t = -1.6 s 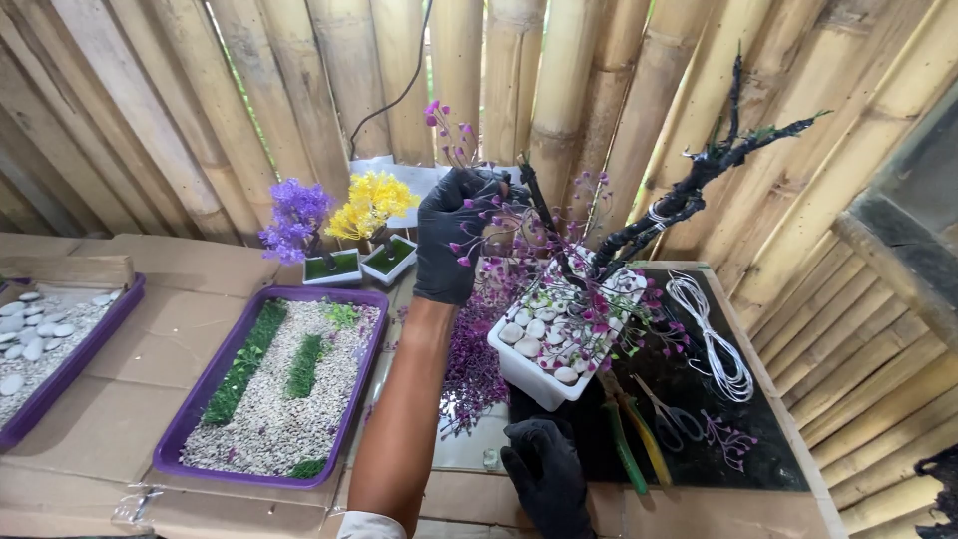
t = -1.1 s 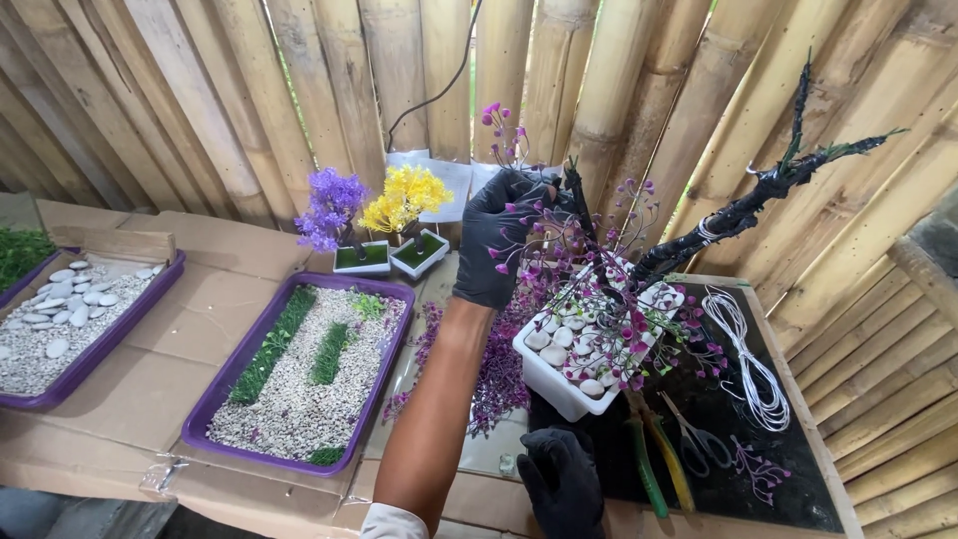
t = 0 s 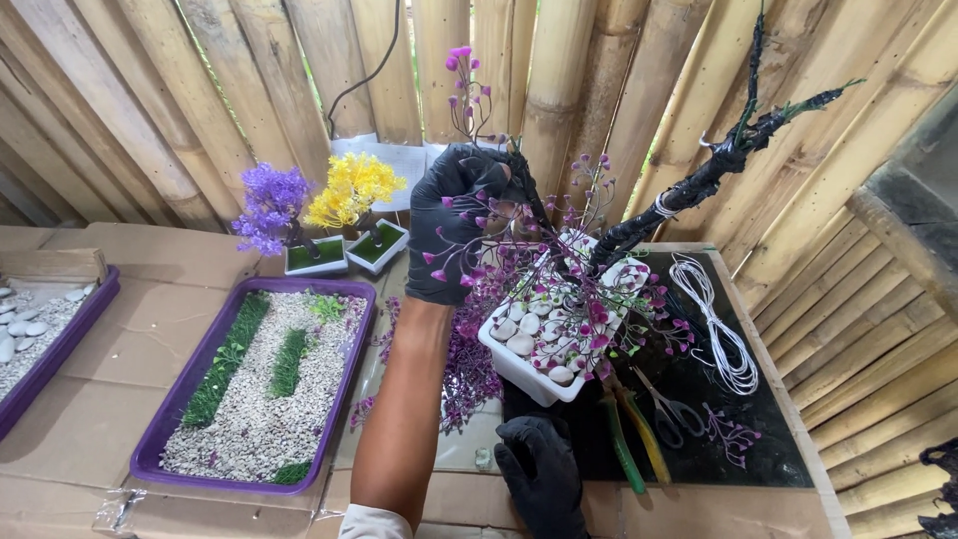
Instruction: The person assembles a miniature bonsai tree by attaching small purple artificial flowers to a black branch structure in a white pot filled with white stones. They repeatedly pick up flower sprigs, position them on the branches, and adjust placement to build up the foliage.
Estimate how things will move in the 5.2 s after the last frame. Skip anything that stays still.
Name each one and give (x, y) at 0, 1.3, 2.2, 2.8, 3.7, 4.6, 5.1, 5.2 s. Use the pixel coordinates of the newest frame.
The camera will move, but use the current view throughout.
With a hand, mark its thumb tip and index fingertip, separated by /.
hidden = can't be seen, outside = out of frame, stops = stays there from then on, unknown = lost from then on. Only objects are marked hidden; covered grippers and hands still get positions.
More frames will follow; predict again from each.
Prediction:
purple flower sprig: (467, 97) (468, 108) (470, 126) (452, 178) (472, 228) (483, 249) (487, 246) (486, 237)
left hand: (507, 172)/(491, 181) (510, 192)/(498, 184) (523, 199)/(514, 190) (504, 209)/(507, 183) (478, 217)/(492, 193) (490, 213)/(511, 197) (495, 227)/(511, 219) (492, 248)/(505, 242)

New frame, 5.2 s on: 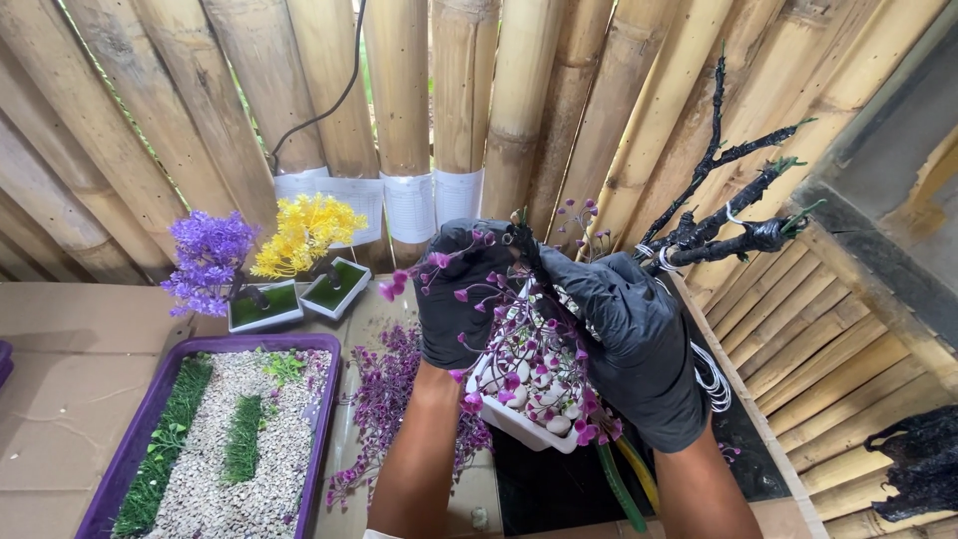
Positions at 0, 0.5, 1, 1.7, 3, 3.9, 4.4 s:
purple flower sprig: (442, 266) (461, 310) (455, 297) (444, 254) (459, 243) (451, 292) (452, 266)
left hand: (449, 278)/(463, 271) (451, 243)/(466, 236) (461, 229)/(476, 225) (465, 246)/(472, 230) (491, 255)/(499, 238) (512, 255)/(492, 226) (473, 264)/(499, 228)
right hand: (551, 308)/(534, 259) (546, 317)/(537, 267) (545, 314)/(544, 266) (545, 308)/(545, 267) (552, 299)/(555, 268) (550, 308)/(547, 267) (559, 294)/(549, 261)

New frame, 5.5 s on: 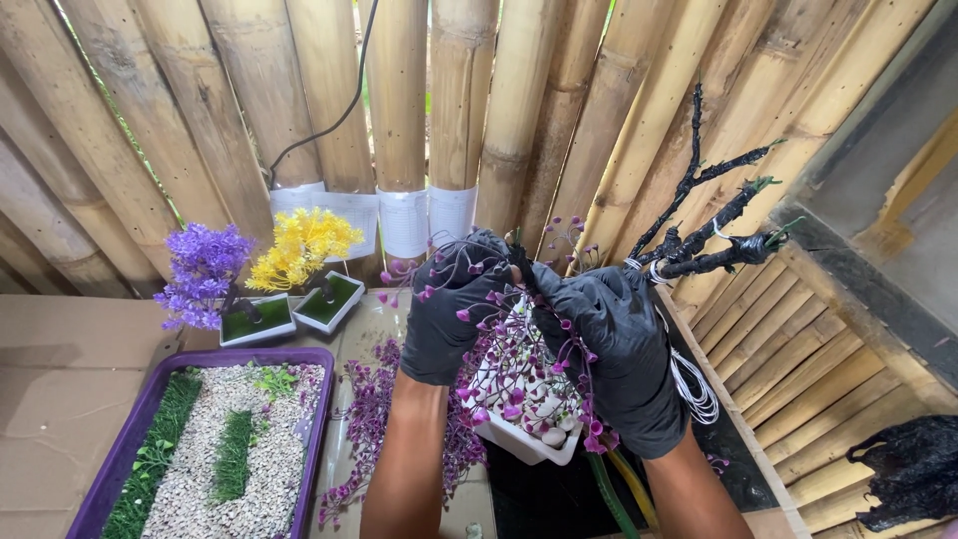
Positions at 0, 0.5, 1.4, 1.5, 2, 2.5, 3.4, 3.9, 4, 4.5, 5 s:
purple flower sprig: (431, 266) (425, 265) (420, 272) (417, 266) (423, 270) (423, 277) (372, 178) stops
left hand: (509, 274)/(499, 256) (519, 282)/(503, 257) (487, 274)/(483, 253) (492, 269)/(488, 252) (511, 267)/(505, 264) (486, 285)/(489, 250) (364, 255)/(362, 228) (314, 345)/(309, 329) (355, 380)/(352, 358) (348, 417)/(345, 396) (356, 416)/(355, 393)
right hand: (548, 294)/(539, 292) (542, 315)/(546, 284) (539, 320)/(542, 279) (540, 320)/(541, 279) (547, 318)/(543, 283) (546, 322)/(538, 284) (579, 340)/(587, 295) (452, 439)/(441, 416) (428, 432)/(415, 407) (407, 418)/(403, 404) (399, 406)/(397, 398)

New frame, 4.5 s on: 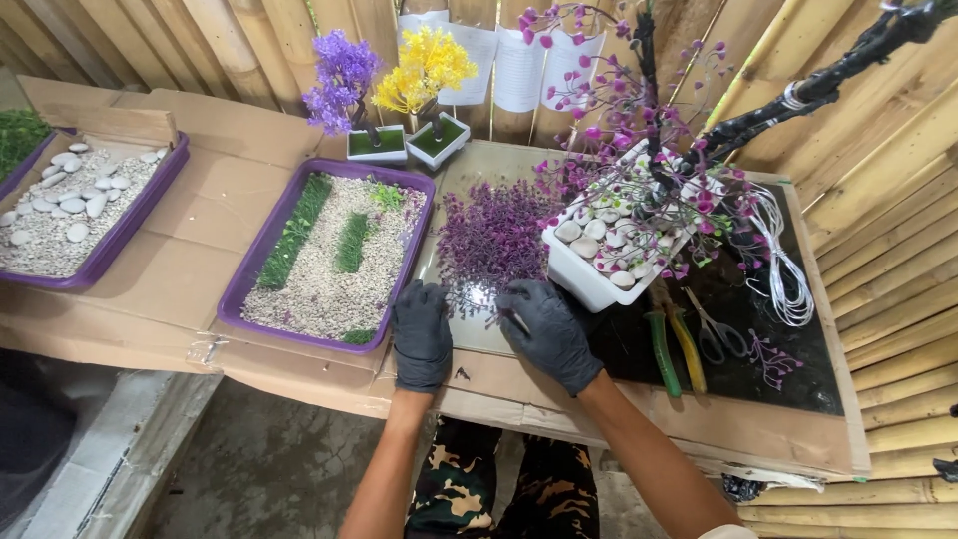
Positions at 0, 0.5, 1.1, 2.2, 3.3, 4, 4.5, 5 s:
purple flower sprig: hidden hidden hidden hidden hidden (438, 245) (440, 232) (429, 270)
left hand: (446, 303)/(446, 283) (454, 304)/(456, 283) (458, 307)/(454, 282) (479, 319)/(481, 289) (453, 269)/(444, 262) (424, 244)/(423, 246) (422, 235)/(421, 240) (416, 260)/(416, 273)
right hand: (502, 319)/(501, 304) (497, 306)/(496, 298) (472, 306)/(479, 304) (485, 325)/(491, 325) (489, 332)/(491, 326) (453, 310)/(460, 275) (458, 303)/(463, 277) (429, 294)/(427, 266)

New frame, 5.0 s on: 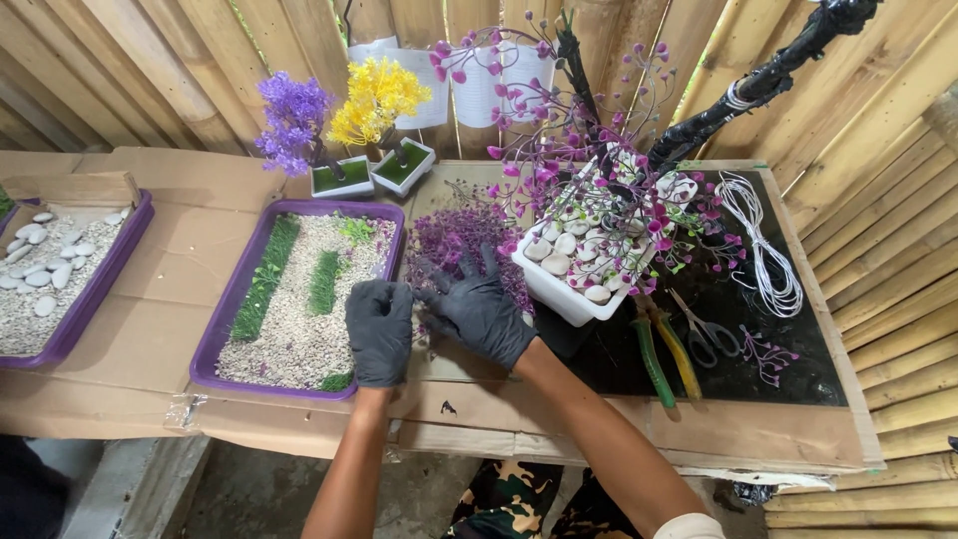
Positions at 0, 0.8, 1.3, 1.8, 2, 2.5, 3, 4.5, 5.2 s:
purple flower sprig: (419, 295) (375, 286) (441, 322) (432, 326) (411, 319) (385, 169) outside outside outside
left hand: (405, 287)/(406, 300) (358, 299)/(365, 307) (414, 325)/(414, 348) (413, 333)/(417, 339) (386, 333)/(392, 334) (388, 254)/(387, 259) outside (601, 101)/(590, 66) (615, 103)/(599, 66)
right hand: (422, 320)/(417, 291) (452, 287)/(437, 267) (429, 320)/(423, 311) (413, 333)/(411, 308) (431, 326)/(417, 286) (507, 320)/(488, 275) outside outside outside

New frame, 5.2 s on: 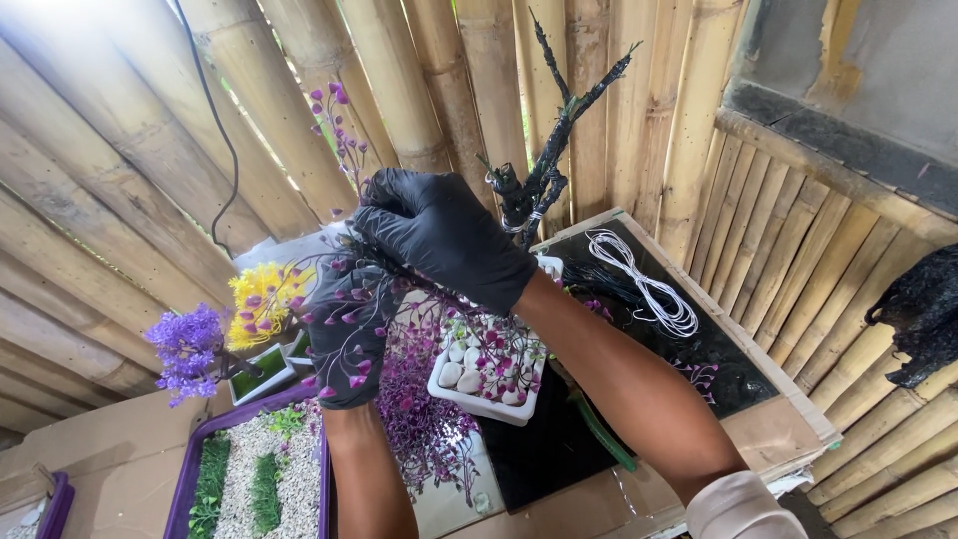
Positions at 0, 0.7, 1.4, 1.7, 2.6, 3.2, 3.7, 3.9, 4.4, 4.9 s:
purple flower sprig: (343, 138) (322, 159) (313, 174) (286, 193) (321, 171) (320, 175) (323, 173) (345, 170) (373, 199) (349, 231)
left hand: (412, 272)/(386, 251) (381, 367)/(360, 353) (403, 321)/(380, 309) (403, 329)/(379, 320) (409, 327)/(392, 321) (394, 373)/(381, 364) (400, 324)/(386, 310) (409, 311)/(393, 295) (443, 317)/(428, 293) (396, 343)/(387, 313)
right hand: (343, 208)/(355, 218) (327, 237)/(344, 244) (332, 259)/(336, 255) (337, 269)/(344, 276) (353, 254)/(361, 258) (363, 250)/(364, 259) (373, 243)/(372, 257) (390, 243)/(390, 260) (403, 244)/(404, 258) (448, 270)/(420, 207)

